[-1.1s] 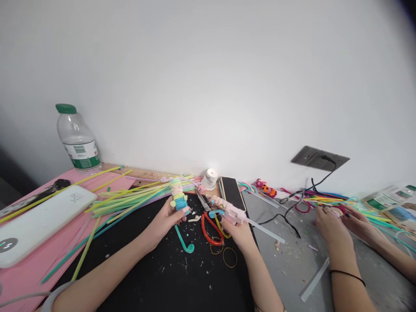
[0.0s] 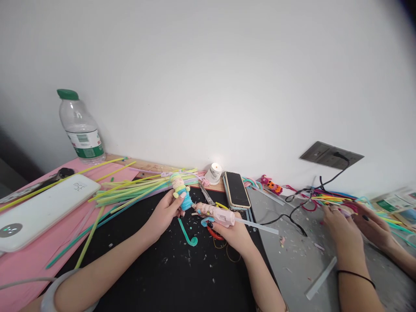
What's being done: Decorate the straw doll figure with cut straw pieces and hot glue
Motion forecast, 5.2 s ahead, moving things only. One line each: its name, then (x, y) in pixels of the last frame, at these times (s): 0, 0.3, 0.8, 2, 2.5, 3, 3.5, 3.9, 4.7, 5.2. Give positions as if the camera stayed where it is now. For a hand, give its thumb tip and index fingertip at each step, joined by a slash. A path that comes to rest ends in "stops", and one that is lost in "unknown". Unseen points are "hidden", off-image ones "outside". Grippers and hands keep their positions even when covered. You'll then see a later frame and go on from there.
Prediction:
pink hot glue gun: (218, 215) (218, 215) hidden hidden (271, 222) stops

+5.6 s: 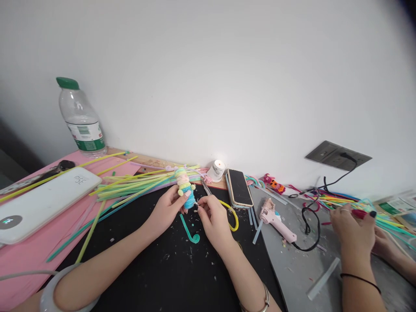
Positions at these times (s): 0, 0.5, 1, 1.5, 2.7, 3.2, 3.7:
pastel doll figure with blue bottom: (186, 191) (187, 192) (187, 192) (187, 192) (180, 184) (181, 185) (183, 189)
pink hot glue gun: (276, 222) (276, 222) (276, 222) (276, 222) (268, 212) hidden hidden
right hand: (201, 207)/(198, 207) (201, 207)/(198, 213) (200, 208)/(200, 217) (200, 208)/(200, 217) (268, 205)/(268, 195) unknown

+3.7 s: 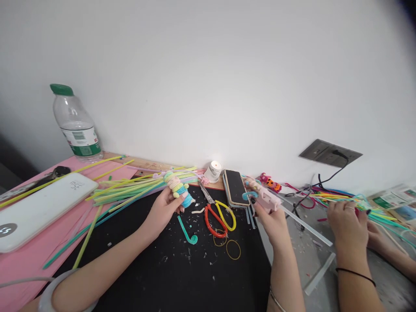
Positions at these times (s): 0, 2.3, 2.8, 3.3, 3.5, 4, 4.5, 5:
pastel doll figure with blue bottom: (179, 191) (173, 185) (172, 185) (145, 172) (148, 173) (171, 184) (179, 193) (186, 203)
tiny cream straw piece: (193, 200) (188, 195) (187, 194) (171, 205) (170, 205) (195, 200) (207, 199) (201, 203)
left hand: (189, 194)/(185, 191) (181, 188)/(178, 191) (180, 187)/(177, 190) (157, 173)/(153, 178) (160, 175)/(156, 180) (179, 187)/(177, 191) unknown

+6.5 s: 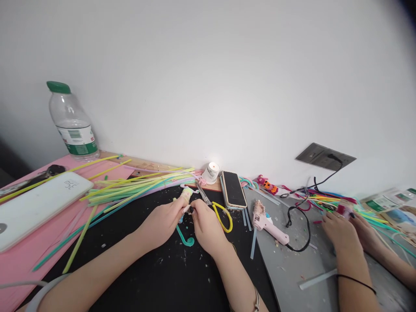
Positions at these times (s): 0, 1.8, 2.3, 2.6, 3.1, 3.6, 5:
tiny cream straw piece: (189, 206) (189, 209) (189, 208) (189, 206) (186, 199) (183, 201) (202, 200)
left hand: (185, 207)/(186, 213) (183, 212)/(180, 223) (186, 212)/(185, 221) (185, 210)/(187, 214) (181, 205)/(183, 210) (182, 204)/(182, 211) (172, 191)/(175, 190)
right hand: (195, 211)/(189, 215) (195, 214)/(190, 219) (192, 215)/(189, 220) (194, 212)/(188, 213) (194, 214)/(186, 199) (187, 217)/(179, 201) (201, 200)/(203, 191)

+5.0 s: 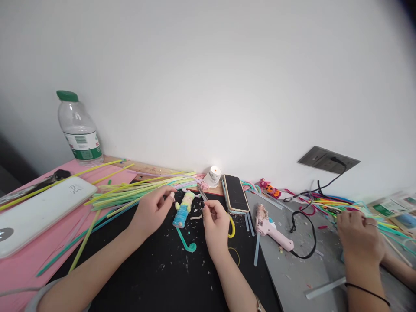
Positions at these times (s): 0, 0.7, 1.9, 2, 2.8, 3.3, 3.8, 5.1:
pastel doll figure with blue bottom: (184, 209) hidden (176, 191) (178, 193) (178, 194) (179, 194) (181, 198) (183, 197)
tiny cream straw piece: (204, 204) (199, 204) (195, 206) (195, 206) (194, 206) (195, 206) (193, 210) (194, 210)
right hand: (203, 204)/(205, 194) (202, 207)/(200, 205) (198, 209)/(197, 207) (198, 209)/(198, 206) (196, 210)/(196, 208) (196, 211)/(198, 209) (193, 210)/(194, 210) (192, 210)/(199, 215)

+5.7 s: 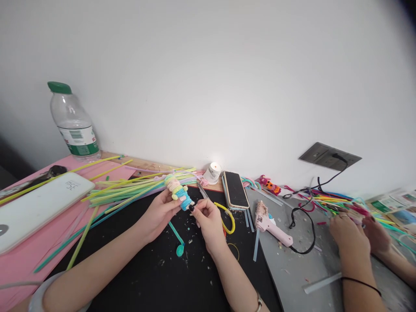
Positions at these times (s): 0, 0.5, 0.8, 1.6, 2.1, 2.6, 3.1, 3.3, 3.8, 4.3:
pastel doll figure with blue bottom: (180, 193) (180, 194) (180, 194) (181, 194) (181, 195) (180, 194) (180, 195) (181, 195) (161, 181) (160, 181)
tiny cream straw piece: (192, 208) (192, 208) (192, 208) (193, 208) (193, 208) (192, 208) (192, 210) (193, 209) (175, 191) (171, 195)
left hand: (184, 197)/(184, 189) (185, 197)/(185, 189) (185, 197)/(186, 189) (186, 199)/(186, 191) (186, 198)/(187, 190) (186, 199)/(186, 191) (186, 199)/(186, 190) (186, 199)/(186, 190) (168, 183)/(165, 174) (166, 183)/(165, 179)
right hand: (192, 208)/(197, 211) (191, 208)/(196, 212) (191, 208)/(195, 211) (189, 207)/(190, 206) (187, 209)/(189, 208) (194, 203)/(191, 209) (193, 203)/(192, 211) (196, 201)/(192, 208) (212, 190)/(208, 198) (199, 212)/(194, 212)

